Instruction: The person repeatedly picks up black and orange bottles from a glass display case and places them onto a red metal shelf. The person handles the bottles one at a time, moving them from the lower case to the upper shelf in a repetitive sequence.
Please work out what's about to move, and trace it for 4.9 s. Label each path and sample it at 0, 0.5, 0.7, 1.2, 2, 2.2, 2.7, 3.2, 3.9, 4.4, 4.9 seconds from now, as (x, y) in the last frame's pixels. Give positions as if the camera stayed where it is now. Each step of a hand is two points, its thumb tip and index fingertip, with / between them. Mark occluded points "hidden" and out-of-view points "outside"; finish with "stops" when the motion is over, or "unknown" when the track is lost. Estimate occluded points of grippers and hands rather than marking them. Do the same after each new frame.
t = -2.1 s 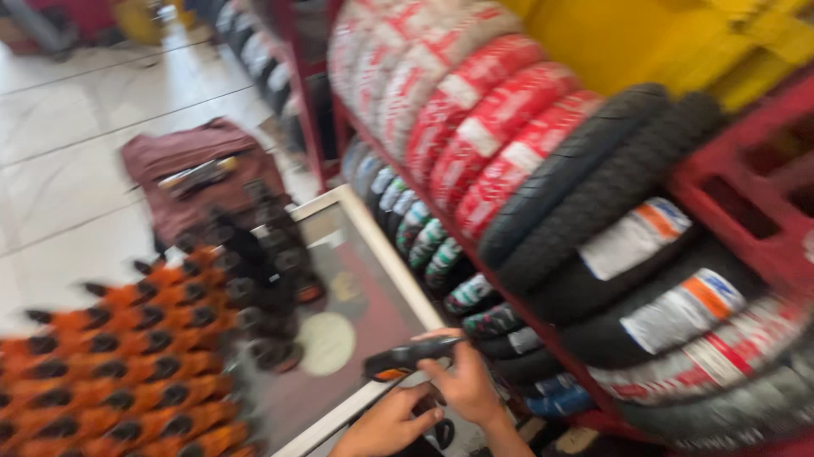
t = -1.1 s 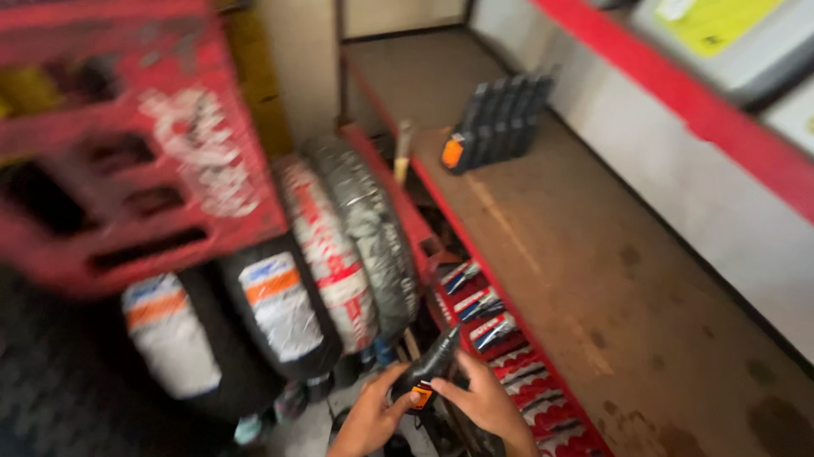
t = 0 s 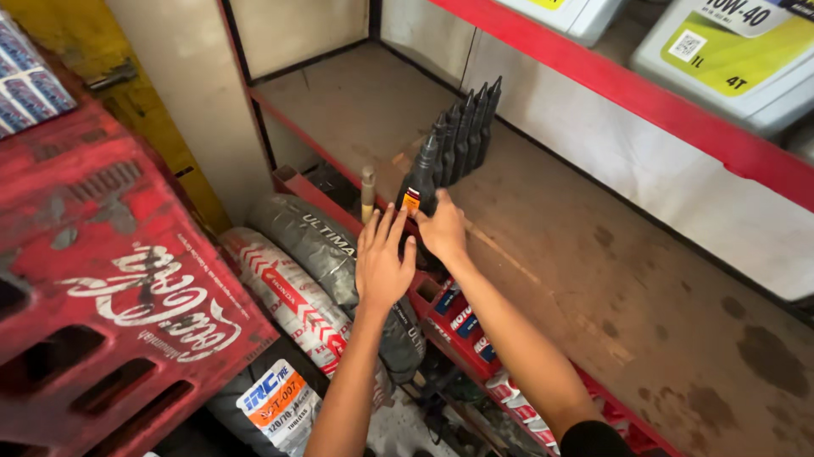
black nozzle bottle with orange label: outside outside outside outside outside outside outside outside outside outside (500, 360)
left hand: (410, 240)/(402, 206) (414, 239)/(406, 205) (410, 239)/(402, 206) (402, 246)/(399, 223) outside outside outside outside outside outside (464, 384)/(454, 364)
right hand: (412, 207)/(434, 189) (409, 207)/(428, 193) (431, 262)/(443, 242) (483, 435)/(481, 419) outside outside outside outside outside outside/(432, 430) (491, 386)/(487, 347)

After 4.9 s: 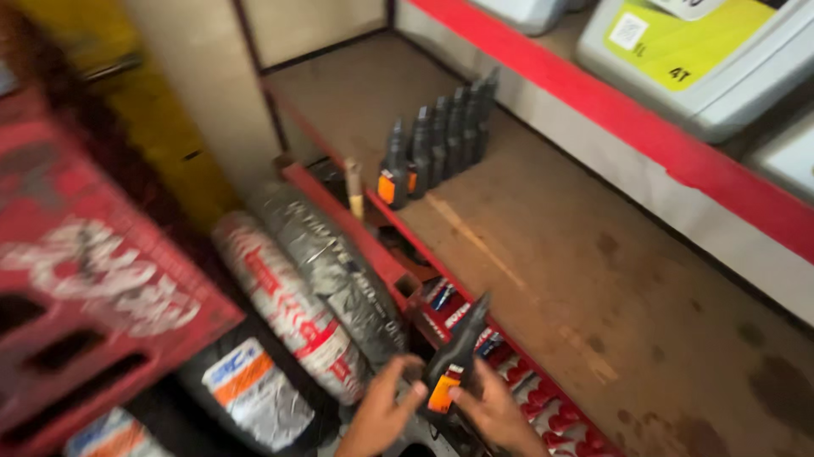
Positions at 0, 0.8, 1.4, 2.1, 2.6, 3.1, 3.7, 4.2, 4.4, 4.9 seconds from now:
black nozzle bottle with orange label: (454, 363) (505, 150) stops
left hand: (420, 385)/(414, 363) (374, 291)/(364, 276) (378, 290)/(369, 276) (380, 317)/(375, 298) (399, 399)/(397, 386) outside outside outside outside outside
right hand: (451, 389)/(454, 349) (504, 172)/(521, 166) (489, 175)/(538, 159) (425, 352)/(424, 332) (453, 417)/(449, 407) (406, 434)/(398, 426) outside outside outside outside

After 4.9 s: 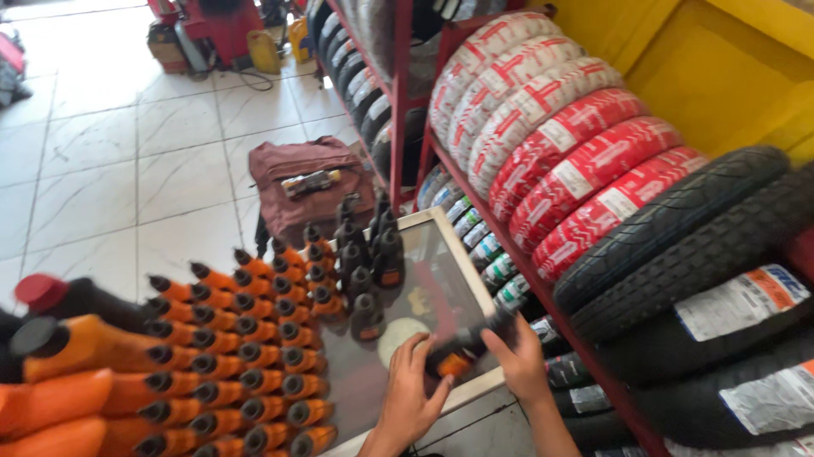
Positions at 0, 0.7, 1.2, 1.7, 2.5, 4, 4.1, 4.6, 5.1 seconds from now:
black nozzle bottle with orange label: (466, 349) outside outside outside outside outside stops
left hand: (451, 382)/(433, 340) (584, 456)/(588, 431) outside outside outside outside outside (527, 386)/(536, 370) (373, 362)/(367, 332)
right hand: (487, 335)/(490, 316) outside outside outside outside outside outside (556, 437)/(553, 427) (394, 354)/(393, 333)

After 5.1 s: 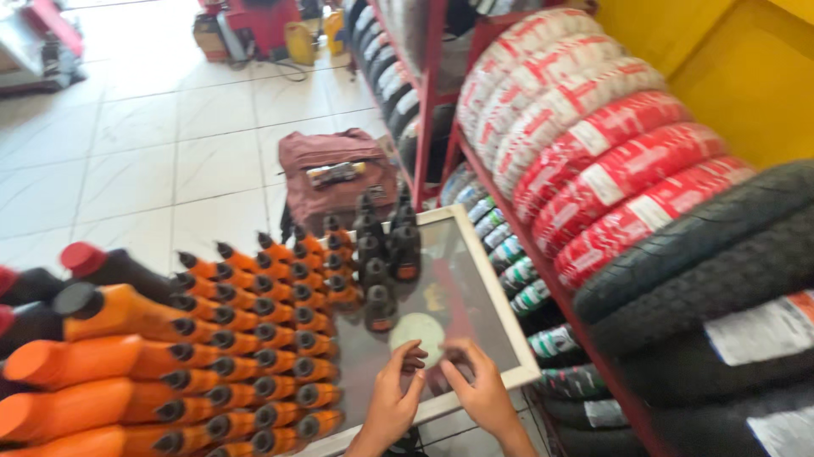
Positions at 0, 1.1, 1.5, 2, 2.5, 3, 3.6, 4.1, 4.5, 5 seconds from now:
black nozzle bottle with orange label: (379, 308) (459, 371) (561, 433) outside outside outside outside outside stops
left hand: (422, 371)/(417, 340) (459, 394)/(457, 367) (550, 448)/(554, 425) outside outside outside (788, 456)/outside outside outside outside
right hand: (445, 365)/(443, 344) (484, 371)/(490, 345) (539, 456)/(549, 438) outside outside outside outside outside outside outside

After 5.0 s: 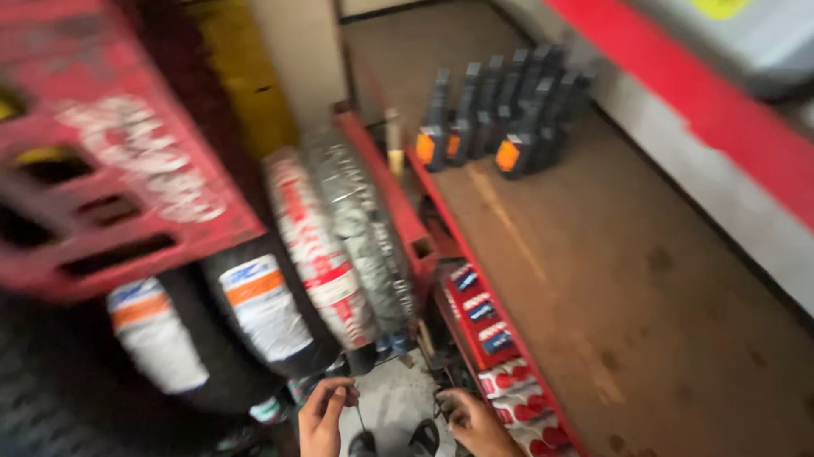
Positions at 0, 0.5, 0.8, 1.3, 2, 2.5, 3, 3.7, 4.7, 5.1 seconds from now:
black nozzle bottle with orange label: hidden hidden outside outside outside outside outside (480, 276) (507, 165) (514, 169)
left hand: (341, 391)/(350, 385) outside outside outside outside outside outside (320, 316)/(325, 308) (309, 319)/(312, 312) (320, 323)/(321, 318)
right hand: (446, 428)/(439, 399) outside outside outside outside outside outside/(352, 419) (466, 293)/(493, 266) (496, 179)/(528, 167) (415, 288)/(432, 275)

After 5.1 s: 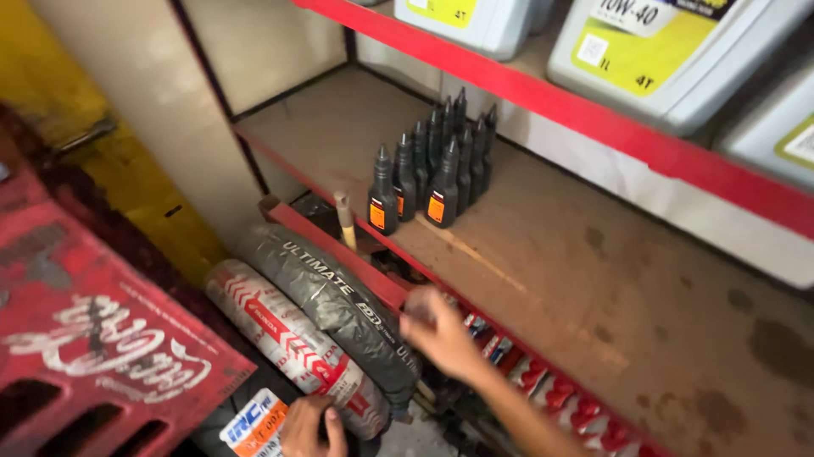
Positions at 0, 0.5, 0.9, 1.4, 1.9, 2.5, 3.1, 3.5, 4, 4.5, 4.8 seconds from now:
black nozzle bottle with orange label: hidden hidden hidden hidden hidden hidden hidden outside outside (497, 319) (474, 210)
left hand: (331, 406)/(330, 400) (351, 394)/(353, 386) (403, 452)/(406, 443) outside outside outside outside outside outside (440, 449)/(429, 423) (415, 426)/(411, 402)
right hand: (406, 327)/(414, 308) (455, 447)/(448, 434) (446, 441)/(437, 428) outside outside unknown

